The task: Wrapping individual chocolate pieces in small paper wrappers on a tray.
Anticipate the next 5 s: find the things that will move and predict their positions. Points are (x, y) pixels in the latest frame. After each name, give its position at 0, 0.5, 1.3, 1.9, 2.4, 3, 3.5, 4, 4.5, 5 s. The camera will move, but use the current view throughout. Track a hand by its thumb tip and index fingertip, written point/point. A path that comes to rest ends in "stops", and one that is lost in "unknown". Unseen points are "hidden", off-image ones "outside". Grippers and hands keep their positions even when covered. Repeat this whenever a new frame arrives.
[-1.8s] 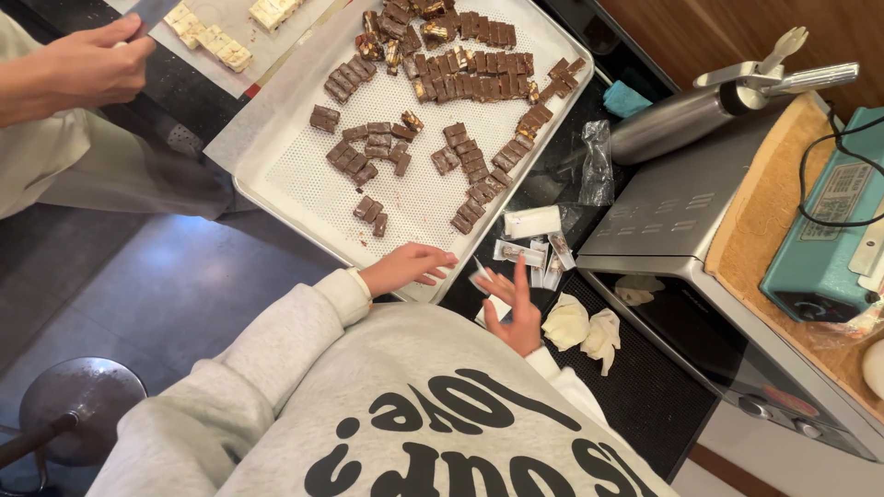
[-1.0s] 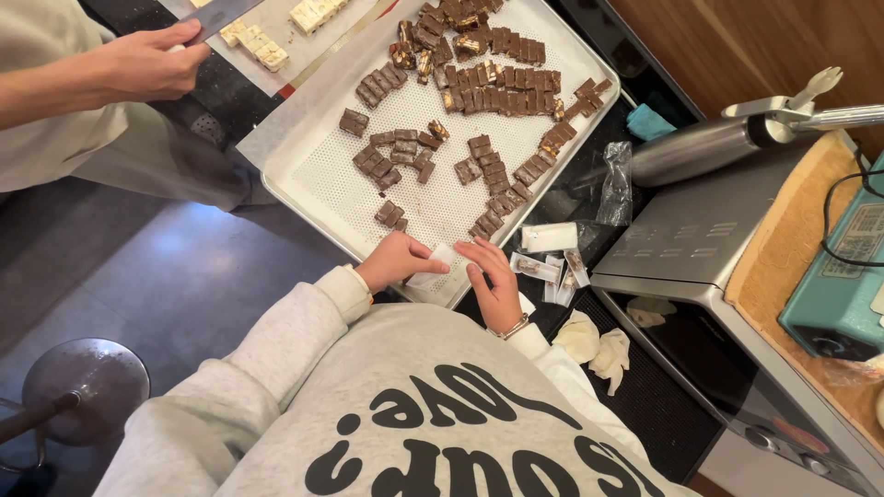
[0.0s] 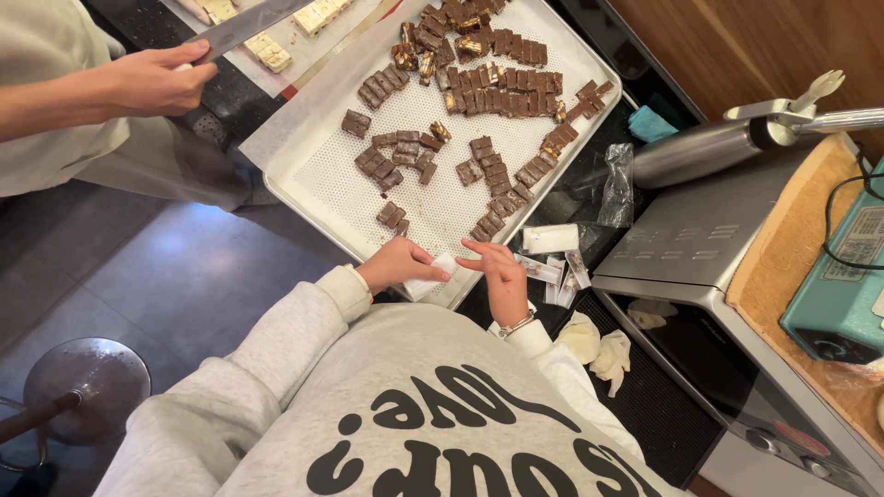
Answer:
small translucent white wrapper: (431, 275) (446, 267) (422, 258) (388, 234) (391, 235) stops
chocolate nougat piece: hidden hidden hidden (415, 274) (419, 275) (426, 278) (428, 277) (437, 271) (449, 266) (448, 263)
left hand: (444, 276)/(436, 272) (451, 281)/(449, 268) (432, 257)/(438, 252) (395, 223)/(394, 214) (400, 223)/(398, 214) (400, 224)/(400, 214) stops
right hand: (486, 254)/(457, 258) (476, 248)/(454, 271) (469, 244)/(431, 260) (414, 288)/(405, 262) (413, 286)/(409, 262) (416, 292)/(405, 246) (426, 287)/(409, 244) (428, 280)/(419, 246) (443, 278)/(449, 258) (441, 275)/(450, 258)

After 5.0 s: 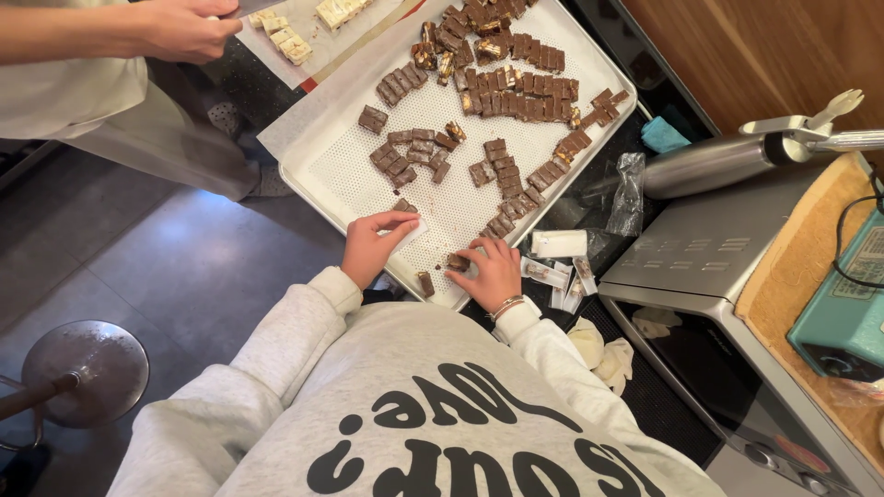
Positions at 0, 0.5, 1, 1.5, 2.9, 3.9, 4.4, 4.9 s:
small translucent white wrapper: (410, 232) (409, 233) (410, 233) (411, 233) (415, 233) (432, 248) (434, 253) (434, 259)
chocolate nougat piece: (457, 262) (456, 263) (457, 261) (455, 259) (465, 246) (458, 255) (457, 257) (451, 253)
left hand: (418, 223)/(420, 213) (417, 226)/(421, 215) (418, 226)/(420, 215) (418, 225)/(420, 215) (421, 225)/(427, 219) (443, 237)/(449, 237) (448, 242)/(451, 242) (446, 244)/(454, 242)
right hand: (449, 274)/(459, 257) (448, 270)/(454, 258) (450, 269)/(452, 257) (454, 268)/(461, 255) (467, 254)/(467, 253) (457, 253)/(455, 260) (454, 265)/(462, 259) (458, 249)/(463, 239)

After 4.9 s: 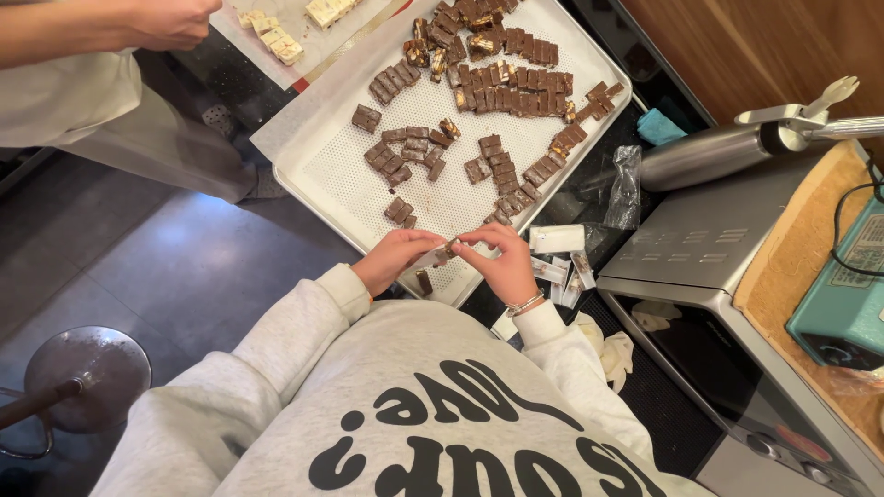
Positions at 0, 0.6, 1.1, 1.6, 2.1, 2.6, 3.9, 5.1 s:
small translucent white wrapper: (430, 258) (425, 271) (430, 272) (431, 274) (434, 279) (443, 248) (450, 262) (575, 262)
chocolate nougat piece: (446, 251) (443, 256) (444, 260) (441, 265) (433, 280) (440, 248) (446, 262) (575, 262)
left hand: (441, 243)/(449, 241) (448, 248)/(457, 250) (450, 251)/(461, 252) (452, 250)/(463, 253) (455, 252)/(467, 259) (449, 241)/(457, 235) (456, 270)/(459, 256) (471, 262)/(468, 258)
right hand: (453, 248)/(457, 237) (454, 244)/(452, 243) (455, 242)/(461, 252) (452, 253)/(456, 249) (441, 267)/(445, 267) (465, 236)/(467, 243) (513, 236)/(466, 239) (599, 273)/(592, 257)

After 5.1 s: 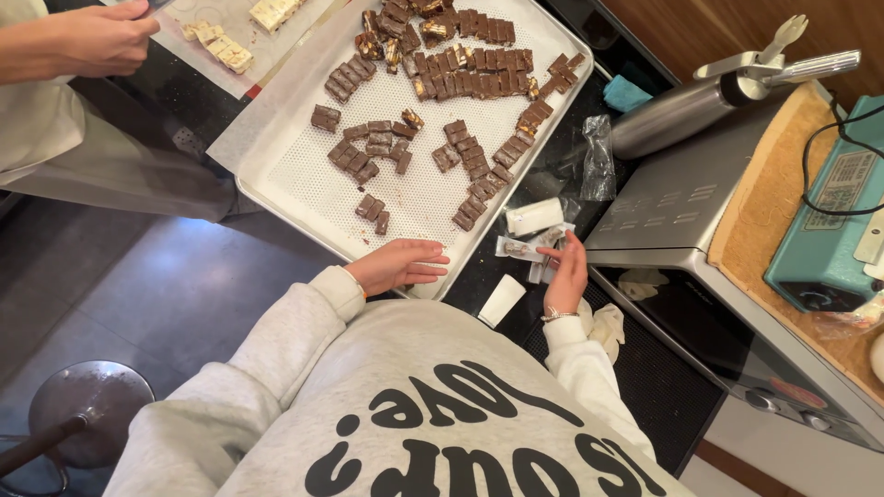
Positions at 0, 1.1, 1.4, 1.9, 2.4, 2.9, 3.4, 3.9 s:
small translucent white wrapper: (501, 300) (493, 283) (438, 256) (422, 257) (420, 257) (421, 261) (428, 259) (416, 253)
right hand: (575, 247)/(567, 231) (503, 302)/(538, 261) (468, 279)/(491, 226) (477, 248)/(450, 235) (476, 246)/(446, 241) (488, 238)/(451, 251) (464, 244)/(436, 269) (459, 241)/(423, 261)

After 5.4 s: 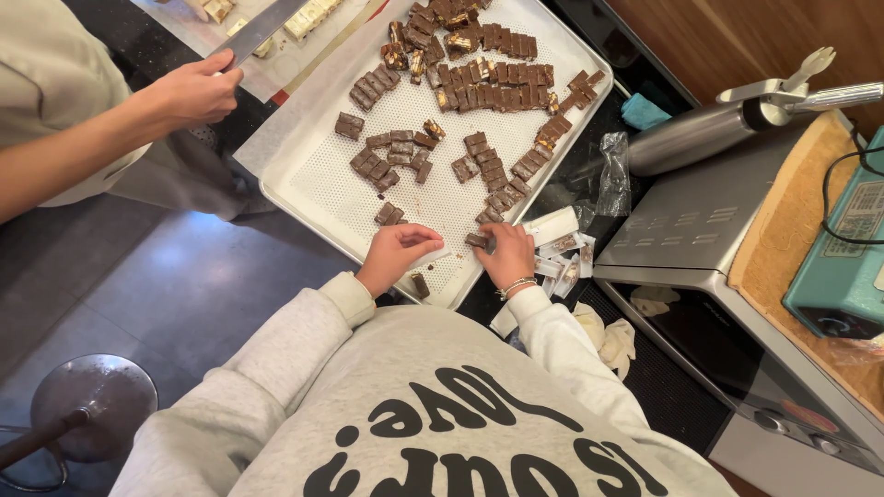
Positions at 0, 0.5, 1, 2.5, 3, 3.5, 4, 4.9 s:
small translucent white wrapper: (430, 257) (427, 257) (430, 254) (440, 256) (435, 250) (421, 235) (418, 234) (430, 242)
chocolate nougat piece: (420, 286) (420, 286) (420, 286) (420, 286) (420, 286) (420, 286) (427, 280) (461, 241)
chocolate nougat piece: (477, 242) (467, 253) (466, 250) (470, 258) (473, 253) (466, 262) stops
left hand: (445, 245)/(444, 235) (444, 246)/(445, 235) (445, 246)/(448, 240) (454, 248)/(459, 243) (447, 243)/(453, 239) (427, 226)/(430, 221) (422, 226)/(426, 221) (437, 237)/(443, 232)
right hand: (475, 253)/(481, 233) (465, 266)/(476, 256) (471, 254)/(465, 250) (477, 257)/(468, 261) (483, 250)/(475, 254) (463, 275)/(471, 244) (426, 288)/(439, 281) (470, 248)/(468, 248)

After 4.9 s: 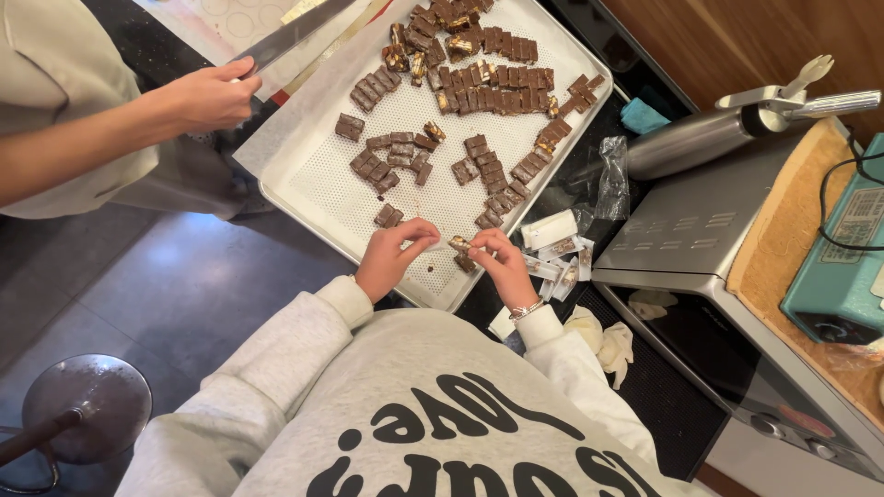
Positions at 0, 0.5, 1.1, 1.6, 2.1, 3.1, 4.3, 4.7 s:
small translucent white wrapper: (430, 244) (433, 252) (438, 256) (429, 274) (427, 277) (429, 260) (440, 248) (442, 243)
chocolate nougat piece: (460, 244) (460, 256) (462, 256) (449, 250) (434, 266) (431, 259) (440, 247) (437, 244)
right hand: (469, 251)/(467, 251) (464, 262)/(472, 259) (457, 261)/(470, 257) (461, 246)/(463, 237) (449, 251)/(451, 253) (445, 249)/(446, 255) (456, 238)/(450, 244) (501, 215)/(474, 230)

